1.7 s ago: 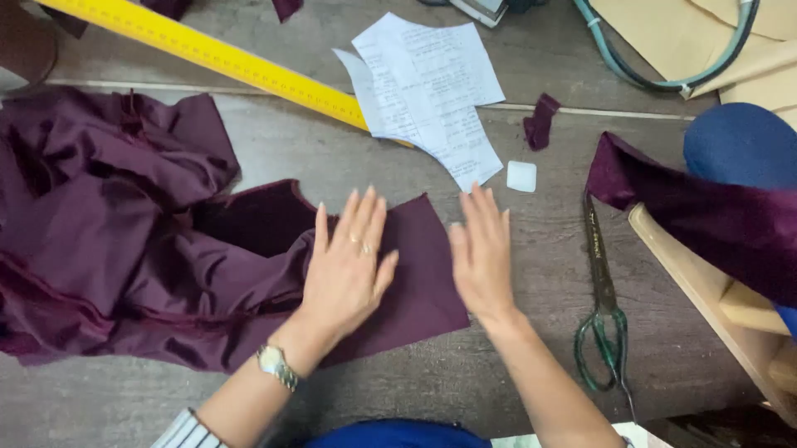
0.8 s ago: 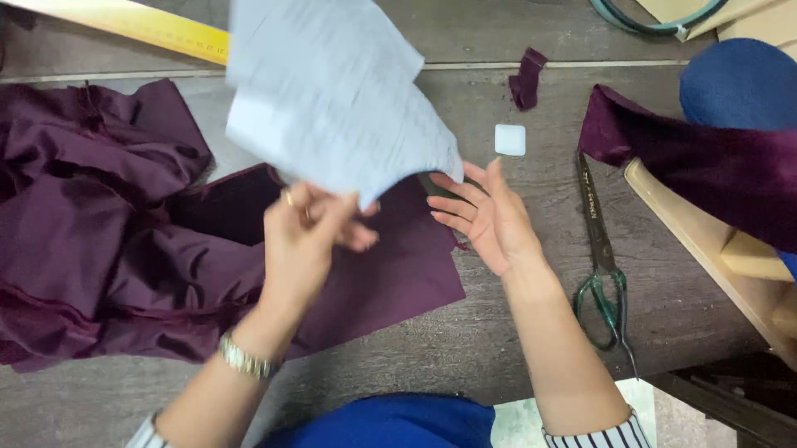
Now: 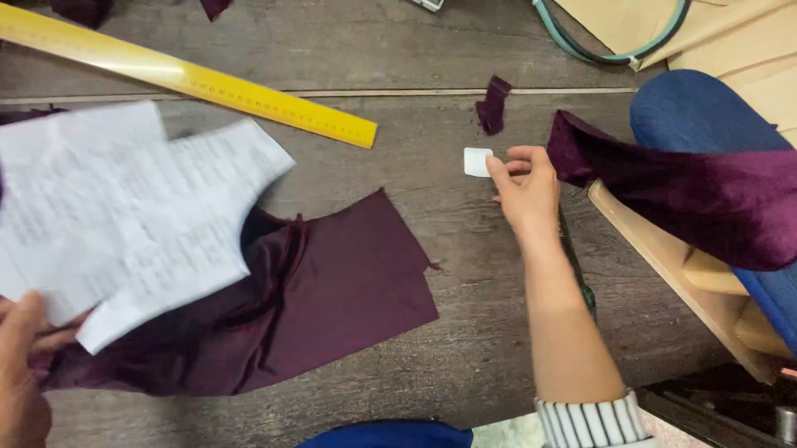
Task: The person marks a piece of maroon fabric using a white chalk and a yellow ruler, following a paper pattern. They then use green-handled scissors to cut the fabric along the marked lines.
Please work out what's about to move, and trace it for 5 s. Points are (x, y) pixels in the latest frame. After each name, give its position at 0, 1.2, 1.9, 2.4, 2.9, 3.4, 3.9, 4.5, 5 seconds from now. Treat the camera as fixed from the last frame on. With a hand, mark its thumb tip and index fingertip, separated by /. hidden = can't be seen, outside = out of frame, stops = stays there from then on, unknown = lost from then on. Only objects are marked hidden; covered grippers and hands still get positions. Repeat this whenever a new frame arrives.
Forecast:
white paper pattern: (131, 212) (143, 173) stops
white tailor's chalk: (478, 162) (467, 145) (398, 246) (396, 263) (472, 233) (438, 250) (432, 249) (429, 249) (437, 254)
left hand: (31, 297)/(42, 307) (361, 257)/(369, 242) (394, 261)/(388, 235) (386, 257)/(392, 246) (372, 268)/(375, 256) (403, 284)/(412, 256) (405, 269)/(411, 239) stops
right hand: (490, 159)/(507, 155) (469, 146)/(491, 138) (399, 250)/(402, 235) (418, 249)/(401, 251) (468, 244)/(472, 235) (439, 254)/(444, 253) (433, 250)/(438, 254) (429, 250)/(433, 257) (437, 256)/(441, 261)

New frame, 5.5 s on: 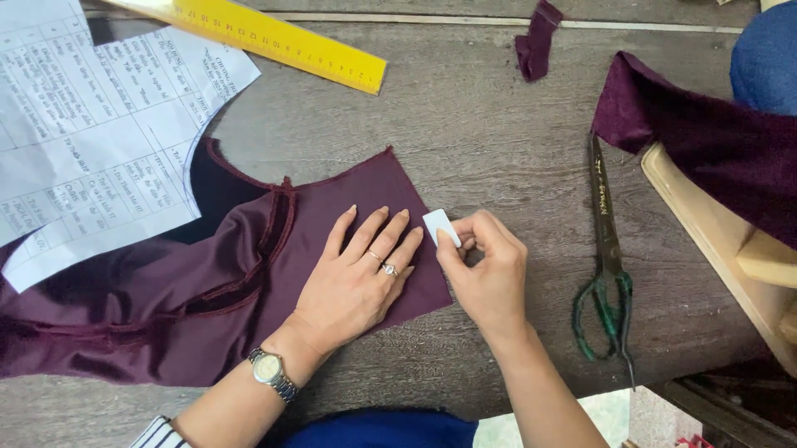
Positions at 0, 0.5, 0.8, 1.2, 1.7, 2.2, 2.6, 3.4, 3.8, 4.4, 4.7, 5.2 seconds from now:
white tailor's chalk: (441, 228) (432, 222) (445, 226) (426, 207) (424, 209) (418, 192) (415, 192) (412, 182) (410, 182) (405, 169) stops
left hand: (408, 266)/(421, 231) (407, 265)/(418, 230) (409, 267)/(418, 230) (392, 246)/(401, 206) (396, 241)/(405, 209) (393, 243)/(402, 201) (393, 242)/(401, 200) (393, 226)/(392, 184) stops
right hand: (444, 231)/(449, 238) (435, 224)/(439, 232) (448, 230)/(450, 234) (430, 210)/(434, 215) (427, 213)/(430, 218) (422, 195)/(426, 199) (417, 196)/(420, 201) (416, 184)/(419, 188) (411, 186)/(415, 190) (408, 172)/(412, 176) (402, 171)/(406, 175) (404, 168)/(407, 171)

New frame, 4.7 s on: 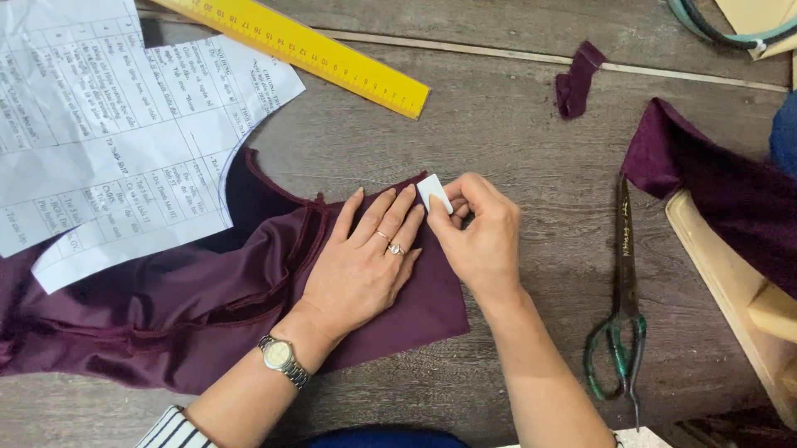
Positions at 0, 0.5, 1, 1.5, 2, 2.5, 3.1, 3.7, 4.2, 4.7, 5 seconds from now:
white tailor's chalk: (435, 194) (435, 189) (466, 207) (515, 218) (527, 215) (536, 204) (497, 196) (484, 196) (457, 201) (462, 202) (507, 191)
yellow ruler: (244, 21) (244, 21) (244, 21) outside outside (121, 230) (149, 299) (166, 299) (167, 296) (162, 293) (127, 93)
left hand: (417, 249)/(422, 207) (417, 250)/(423, 208) (416, 249)/(423, 206) (315, 100)/(327, 76) (275, 34)/(296, 46) (303, 187)/(354, 136) (293, 254)/(307, 206) (298, 255)/(313, 208) (299, 256)/(312, 210) (298, 251)/(308, 200) outside
right hand: (435, 196)/(439, 201) (438, 194)/(441, 197) (471, 213)/(475, 211) (515, 221)/(518, 225) (531, 222)/(532, 226) (538, 209)/(540, 212) (500, 201)/(502, 203) (487, 199)/(489, 204) (457, 204)/(460, 210) (462, 203)/(467, 211) (511, 195)/(511, 197)

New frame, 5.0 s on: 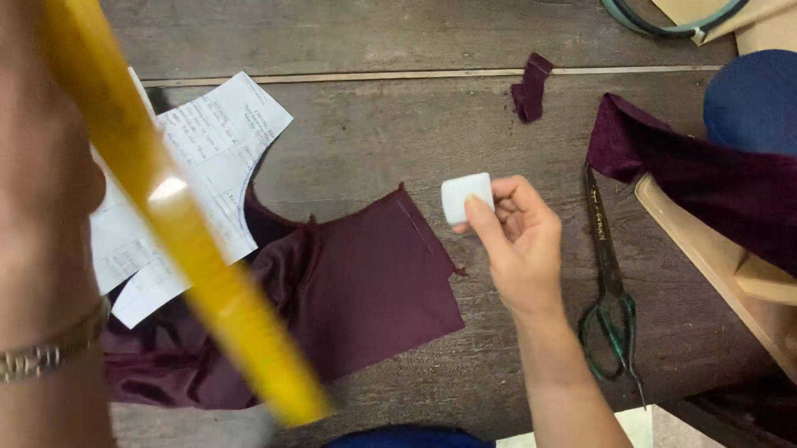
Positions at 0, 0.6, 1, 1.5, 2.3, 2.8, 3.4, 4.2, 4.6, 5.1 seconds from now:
white tailor's chalk: (467, 198) (447, 317) (461, 323) (472, 331) (483, 318) (468, 236) (410, 201) (474, 327) (470, 314) (441, 323)
yellow ruler: (143, 168) (451, 310) (463, 319) (467, 318) (463, 313) (456, 305) (447, 305) (456, 312) (451, 310) (457, 302)
left hand: outside/(81, 42) (387, 238)/(352, 186) (407, 247)/(389, 197) (410, 247)/(393, 195) (426, 263)/(393, 197) (427, 266)/(394, 198) (421, 268)/(390, 205) (389, 236)/(388, 196) (367, 180)/(391, 166) (372, 189)/(374, 175)
right hand: (470, 202)/(471, 202) (447, 323)/(450, 325) (462, 328)/(465, 330) (470, 339)/(475, 335) (488, 320)/(491, 330) (473, 243)/(475, 244) (414, 205)/(415, 203) (478, 330)/(478, 333) (477, 319)/(477, 323) (448, 328)/(455, 330)

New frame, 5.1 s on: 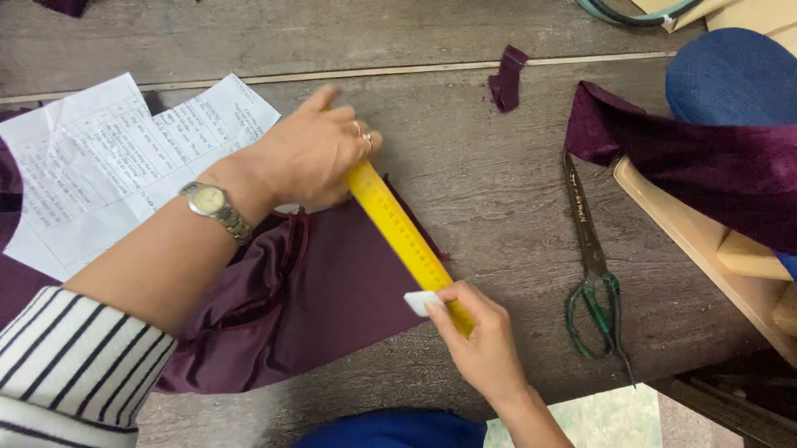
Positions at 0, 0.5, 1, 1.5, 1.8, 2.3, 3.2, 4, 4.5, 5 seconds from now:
white tailor's chalk: (423, 302) (476, 196) (474, 189) (475, 181) stops
yellow ruler: (436, 280) (493, 194) (498, 190) (493, 175) stops
left hand: (353, 177)/(355, 163) (377, 244)/(391, 208) (375, 242)/(388, 212) (384, 202)/(382, 190) (384, 202)/(381, 193) (369, 230)/(367, 215) (369, 207)/(359, 200) (373, 206)/(367, 205) (369, 207)/(371, 200) (370, 199)/(374, 193)
right hand: (429, 306)/(437, 308) (481, 197)/(489, 197) (473, 191)/(489, 183) (430, 194)/(427, 192) (407, 201)/(406, 191) (402, 205)/(400, 195) (406, 206)/(400, 195) (404, 201)/(400, 194) stops

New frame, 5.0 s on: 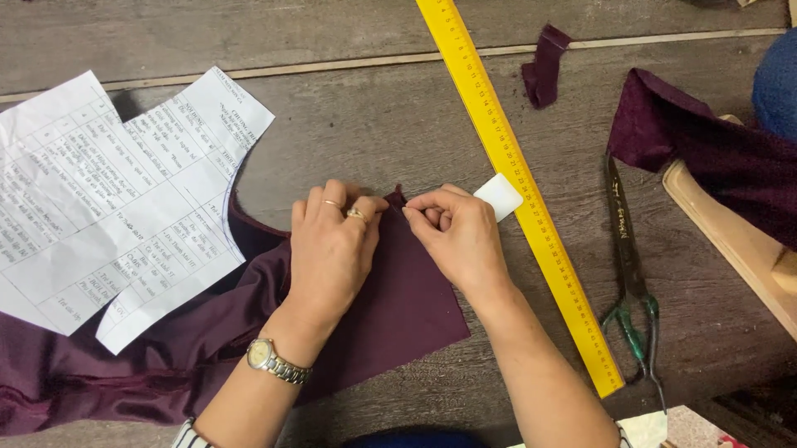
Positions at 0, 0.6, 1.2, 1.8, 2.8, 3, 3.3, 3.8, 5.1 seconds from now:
left hand: (374, 215)/(380, 209) (392, 245)/(404, 221) (394, 251)/(410, 229) (395, 250)/(408, 230) (389, 243)/(389, 240) (392, 239)/(391, 235) (392, 228)/(393, 228) (386, 233)/(388, 228) (392, 250)/(413, 218)
right hand: (411, 215)/(408, 207) (428, 223)/(415, 213) (441, 218)/(422, 204) (436, 226)/(417, 220) (427, 236)/(426, 228) (429, 236)/(425, 229) (429, 236)/(426, 230) stops

